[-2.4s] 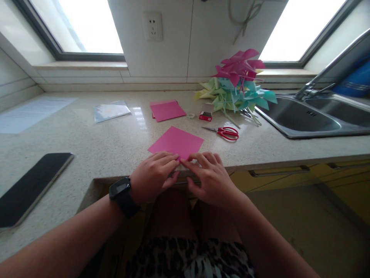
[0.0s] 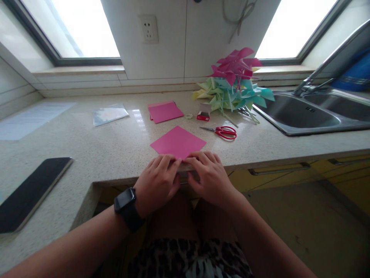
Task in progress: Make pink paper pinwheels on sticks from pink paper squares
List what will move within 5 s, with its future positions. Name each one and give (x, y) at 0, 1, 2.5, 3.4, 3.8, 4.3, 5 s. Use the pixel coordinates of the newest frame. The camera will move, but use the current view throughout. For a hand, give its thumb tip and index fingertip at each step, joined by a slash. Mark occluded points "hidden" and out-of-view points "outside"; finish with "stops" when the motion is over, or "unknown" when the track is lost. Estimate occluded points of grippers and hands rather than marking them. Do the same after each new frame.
pink paper square: (179, 143) (176, 145) (170, 146) stops
right hand: (190, 174)/(184, 162) (189, 181)/(182, 171) (192, 180)/(184, 168) (190, 179)/(184, 167) (191, 179)/(184, 169) (192, 178)/(183, 168) (191, 176)/(183, 165)

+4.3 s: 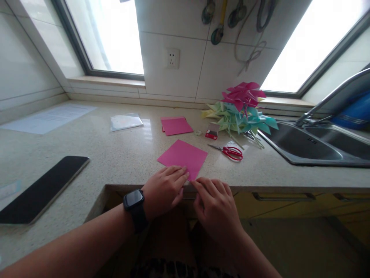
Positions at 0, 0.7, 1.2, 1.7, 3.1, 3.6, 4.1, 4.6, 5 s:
left hand: (183, 188)/(191, 176) (182, 189)/(191, 177) (182, 188)/(189, 175) (182, 187)/(189, 175) (182, 188)/(190, 177) (181, 187)/(187, 178) (181, 187)/(186, 176) (182, 188)/(189, 177) (183, 191)/(191, 184)
right hand: (199, 193)/(191, 182) (198, 192)/(191, 179) (196, 191)/(190, 176) (196, 191)/(190, 176) (195, 190)/(190, 169) (196, 193)/(190, 175) (196, 194)/(189, 171) (195, 193)/(189, 171) (198, 200)/(191, 177)

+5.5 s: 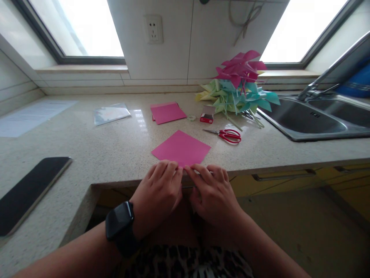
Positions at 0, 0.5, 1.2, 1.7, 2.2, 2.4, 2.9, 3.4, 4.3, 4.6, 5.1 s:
pink paper square: (181, 149) (185, 149) (191, 149) (197, 152) (196, 150) (186, 149) (183, 148) (182, 149) (181, 149) stops
left hand: (178, 182)/(182, 171) (185, 192)/(190, 170) (184, 187)/(191, 167) (185, 184)/(192, 167) (182, 180)/(191, 166) (183, 179)/(191, 167) (180, 180)/(190, 169) (178, 179)/(186, 171) (176, 178)/(183, 167) (178, 179)/(185, 166) (179, 178)/(183, 167)
right hand: (195, 188)/(186, 168) (196, 187)/(188, 171) (209, 147)/(199, 138) (201, 145)/(192, 139) (205, 134)/(197, 131) (206, 133)/(199, 131) (201, 178)/(191, 171) (202, 177)/(190, 166) (200, 175)/(188, 162) stops

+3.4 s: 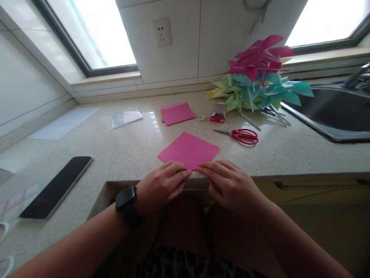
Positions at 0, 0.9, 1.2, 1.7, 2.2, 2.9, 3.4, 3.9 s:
left hand: (184, 182)/(192, 174) (182, 181)/(189, 169) (184, 182)/(192, 169) (185, 181)/(190, 170) (184, 181)/(190, 167) (185, 181)/(191, 166) stops

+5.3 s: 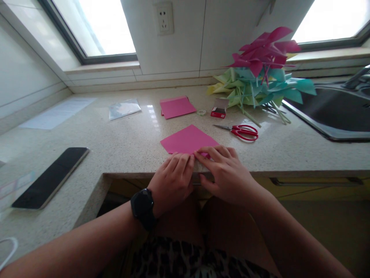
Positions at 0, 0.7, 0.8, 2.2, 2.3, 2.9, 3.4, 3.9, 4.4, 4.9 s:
pink paper square: (191, 141) (192, 142) (193, 141) (192, 140) (192, 140) (192, 141) (196, 149) (196, 154) (194, 156) (190, 155)
left hand: (191, 178)/(194, 157) (192, 176)/(196, 155) (192, 176)/(196, 156) (191, 176)/(195, 154) (191, 176)/(195, 154) (193, 176)/(195, 155) (191, 176)/(197, 166) (192, 174)/(198, 171) (191, 175)/(191, 178) (191, 175)/(191, 178)
right hand: (201, 173)/(195, 154) (214, 163)/(206, 148) (210, 167)/(200, 152) (205, 170)/(198, 153) (205, 169)/(198, 151) (205, 172)/(199, 155) (208, 174)/(203, 170) (211, 175)/(206, 174) (208, 175)/(205, 175) (207, 172)/(205, 173)

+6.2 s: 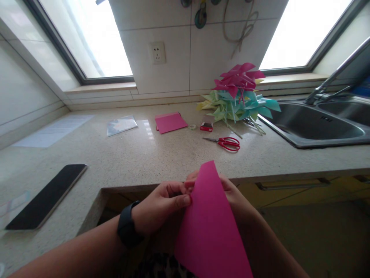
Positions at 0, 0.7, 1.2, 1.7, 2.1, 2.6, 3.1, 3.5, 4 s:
pink paper square: (210, 224) (182, 180) (179, 173) (175, 167) (174, 167) (176, 166) stops
left hand: (192, 202)/(190, 207) (151, 169)/(186, 171) (192, 196)/(188, 178) (190, 185)/(183, 179) (190, 184)/(184, 182) (190, 186)/(189, 186) (191, 188)/(187, 186) (190, 188)/(186, 186) (189, 186)/(184, 190)
right hand: (196, 192)/(188, 187) (197, 165)/(194, 170) (194, 161)/(194, 165) (188, 158)/(191, 163) (186, 158)/(191, 163) (191, 158)/(194, 162) stops

